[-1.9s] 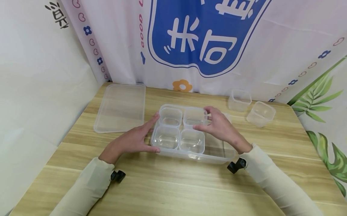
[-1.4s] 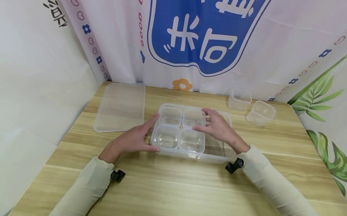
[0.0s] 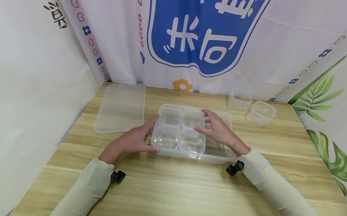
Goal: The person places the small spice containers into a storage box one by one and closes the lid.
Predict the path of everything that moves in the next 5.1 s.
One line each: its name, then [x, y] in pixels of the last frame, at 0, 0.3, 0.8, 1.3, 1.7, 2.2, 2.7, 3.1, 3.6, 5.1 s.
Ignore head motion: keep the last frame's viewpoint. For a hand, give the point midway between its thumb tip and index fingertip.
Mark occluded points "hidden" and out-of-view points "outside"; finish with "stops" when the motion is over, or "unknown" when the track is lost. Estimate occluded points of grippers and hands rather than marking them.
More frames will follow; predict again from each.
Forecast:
right hand: [193, 118] [197, 117] [221, 111] [250, 107] [261, 106] [266, 107] [264, 110] [261, 111] [262, 112] [262, 116]

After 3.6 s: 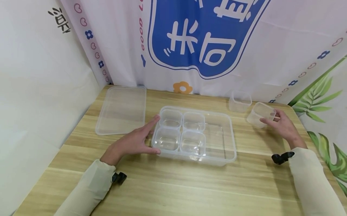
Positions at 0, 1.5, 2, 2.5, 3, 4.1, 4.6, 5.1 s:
small clear spice container: [261, 115] [259, 119] [250, 121] [241, 125] [233, 130] [222, 138] [221, 142] [220, 144]
right hand: [262, 114] [263, 117] [253, 119] [243, 123] [232, 125] [221, 135] [220, 141] [218, 143]

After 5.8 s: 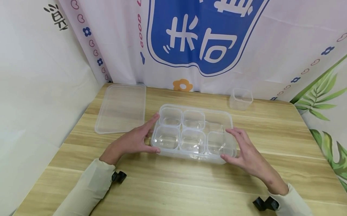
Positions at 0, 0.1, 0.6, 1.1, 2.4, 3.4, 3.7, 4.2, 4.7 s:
right hand: [218, 143] [219, 142] [221, 138] [229, 121] [242, 96] [237, 98] [237, 97] stops

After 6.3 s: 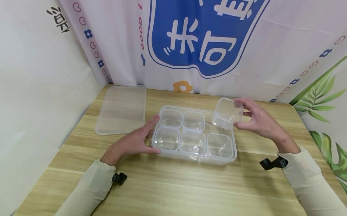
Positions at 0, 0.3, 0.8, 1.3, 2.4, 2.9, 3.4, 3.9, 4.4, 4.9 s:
small clear spice container: [228, 113] [225, 116] [222, 120] [221, 121] [219, 123] stops
left hand: [155, 133] [155, 133] [155, 133] [155, 133] [155, 133] [154, 132] [130, 111] [110, 109] [108, 109] [101, 103]
right hand: [229, 113] [226, 115] [223, 118] [221, 120] stops

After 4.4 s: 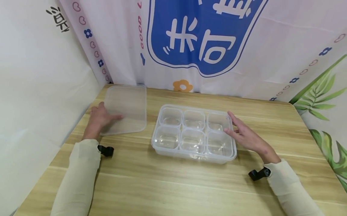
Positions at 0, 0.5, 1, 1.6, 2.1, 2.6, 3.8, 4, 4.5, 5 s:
translucent rectangular box lid: [124, 109] [125, 107] [129, 108] [134, 106] [138, 93] [156, 92] [193, 119] [193, 119] [200, 123] [197, 128]
left hand: [108, 109] [101, 102] [101, 97] [111, 96] [116, 91] [137, 100] [179, 140] [180, 142] [170, 135] [153, 115]
right hand: [222, 120] [222, 120] [224, 117] [225, 118] [225, 117] [226, 112] [224, 115] [225, 116] [230, 122] [229, 126]

